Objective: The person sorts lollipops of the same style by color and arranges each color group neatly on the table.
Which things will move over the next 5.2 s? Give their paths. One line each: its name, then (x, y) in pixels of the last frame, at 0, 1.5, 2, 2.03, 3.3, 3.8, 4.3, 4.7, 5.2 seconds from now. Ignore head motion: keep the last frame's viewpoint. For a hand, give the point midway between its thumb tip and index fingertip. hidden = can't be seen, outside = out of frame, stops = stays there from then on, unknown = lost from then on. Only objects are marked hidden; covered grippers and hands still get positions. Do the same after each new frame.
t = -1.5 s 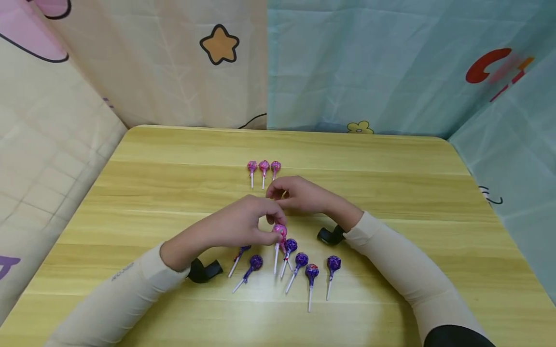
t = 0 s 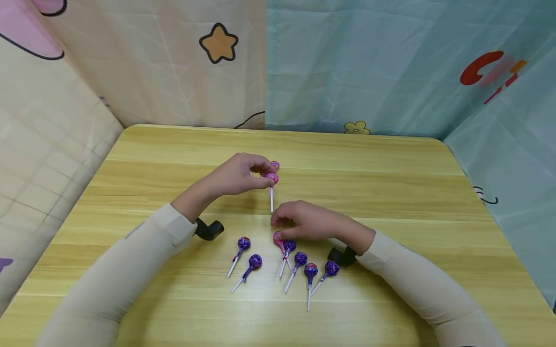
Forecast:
pink lollipop: (272, 190) (288, 170) stops
pink lollipop: (282, 250) (284, 247) (283, 246) (283, 247) (285, 251) (285, 246) (281, 235) (282, 225) (287, 210)
left hand: (272, 181) (288, 163) (287, 165) (287, 166) (285, 161) (281, 165) (277, 177) (264, 194) (247, 227)
right hand: (273, 235) (275, 239) (274, 239) (274, 239) (276, 241) (277, 236) (275, 224) (278, 215) (286, 199)

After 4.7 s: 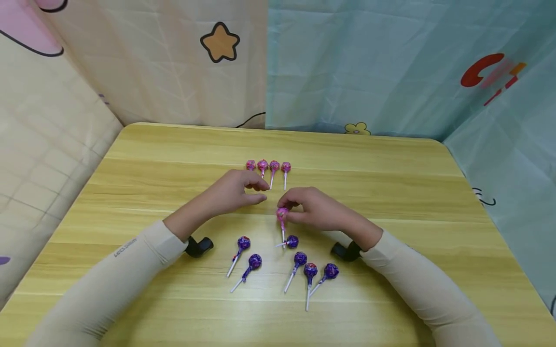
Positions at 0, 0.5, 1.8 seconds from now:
pink lollipop: (283, 226) (288, 211) (296, 176)
left hand: (264, 195) (247, 228) (243, 251)
right hand: (278, 215) (286, 199) (294, 166)

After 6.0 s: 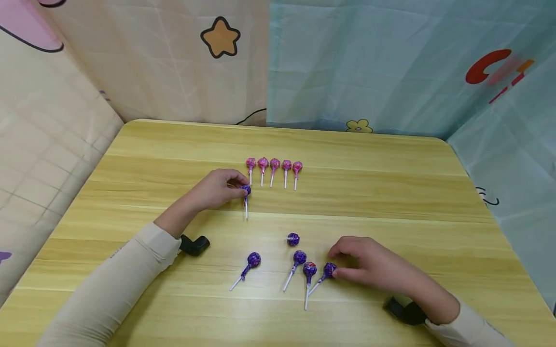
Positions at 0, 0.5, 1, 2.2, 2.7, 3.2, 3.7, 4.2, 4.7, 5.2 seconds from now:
purple lollipop: (324, 277) (324, 277) (324, 277) hidden (325, 277) (328, 279) (329, 280) (330, 280) (330, 276) (328, 266)

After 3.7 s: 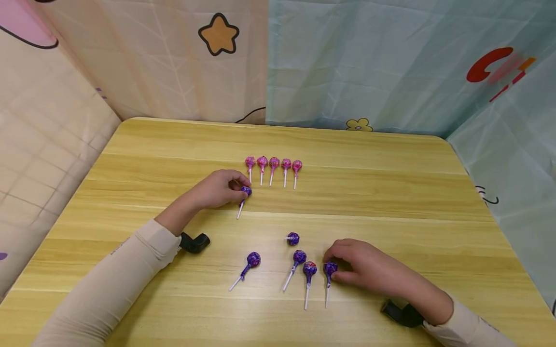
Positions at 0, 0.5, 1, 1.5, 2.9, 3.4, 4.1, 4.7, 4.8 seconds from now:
purple lollipop: (329, 280) (330, 280) (330, 276) (328, 266) (325, 225) (322, 220) (304, 209) (290, 197) (287, 195)
purple lollipop: (293, 238) (293, 238) (293, 238) (293, 238) (293, 238) (292, 256) (285, 255) (279, 252) (279, 252)
left hand: (246, 193) (246, 192) (245, 191) (239, 189) (290, 229) (293, 239) (289, 248) (282, 246) (282, 246)
right hand: (326, 272) (325, 271) (326, 268) (325, 257) (327, 216) (323, 211) (305, 200) (291, 188) (288, 186)

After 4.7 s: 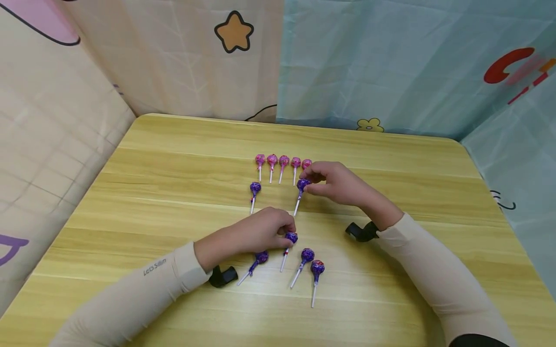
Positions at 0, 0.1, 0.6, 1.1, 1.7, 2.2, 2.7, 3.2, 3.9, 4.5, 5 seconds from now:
purple lollipop: (300, 195) (297, 193) (278, 192) (268, 197) (264, 194) (260, 190) (264, 194) stops
purple lollipop: (288, 249) (287, 249) (286, 250) (287, 254) (286, 250) (283, 246) (283, 246) (284, 245) (284, 238) (280, 210) (281, 199)
left hand: (291, 243) (291, 243) (289, 246) (290, 248) (289, 245) (287, 241) (288, 241) (290, 241) (290, 230) (283, 202) (282, 191)
right hand: (301, 186) (298, 184) (279, 183) (269, 185) (265, 187) (263, 185) (269, 182) (290, 183) (309, 202) (314, 211) (321, 220)

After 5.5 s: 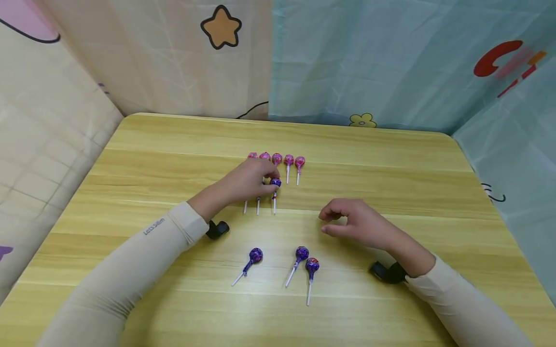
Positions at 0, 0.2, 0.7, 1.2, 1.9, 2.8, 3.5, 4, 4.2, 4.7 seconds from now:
purple lollipop with red patch: (311, 278) (311, 278) (311, 278) (311, 278) (307, 274) (308, 274) (310, 275) (310, 263) (311, 245) (306, 219)
left hand: (276, 186) (275, 187) (275, 189) (276, 189) (273, 182) (276, 190) (269, 219) (259, 238) (258, 245) (254, 256)
right hand: (319, 227) (319, 232) (318, 243) (313, 259) (306, 260) (303, 265) (304, 265) (303, 252) (305, 238) (301, 213)

